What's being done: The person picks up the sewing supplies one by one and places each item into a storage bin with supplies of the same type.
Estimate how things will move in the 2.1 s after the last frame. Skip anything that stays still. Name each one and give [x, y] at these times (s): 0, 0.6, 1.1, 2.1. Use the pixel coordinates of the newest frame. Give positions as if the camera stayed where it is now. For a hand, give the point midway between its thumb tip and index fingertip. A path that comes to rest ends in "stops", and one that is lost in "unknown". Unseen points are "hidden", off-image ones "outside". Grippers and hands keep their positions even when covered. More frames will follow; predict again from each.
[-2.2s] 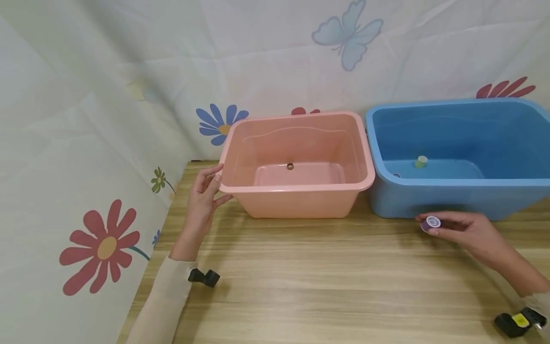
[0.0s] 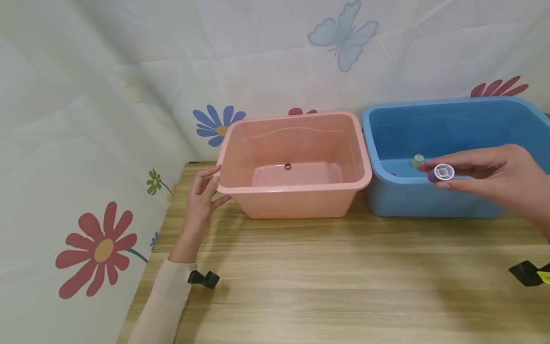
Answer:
purple thread spool with white end: [441, 173] [435, 150] [438, 136] [427, 128]
right hand: [424, 175] [417, 153] [421, 142] [417, 132]

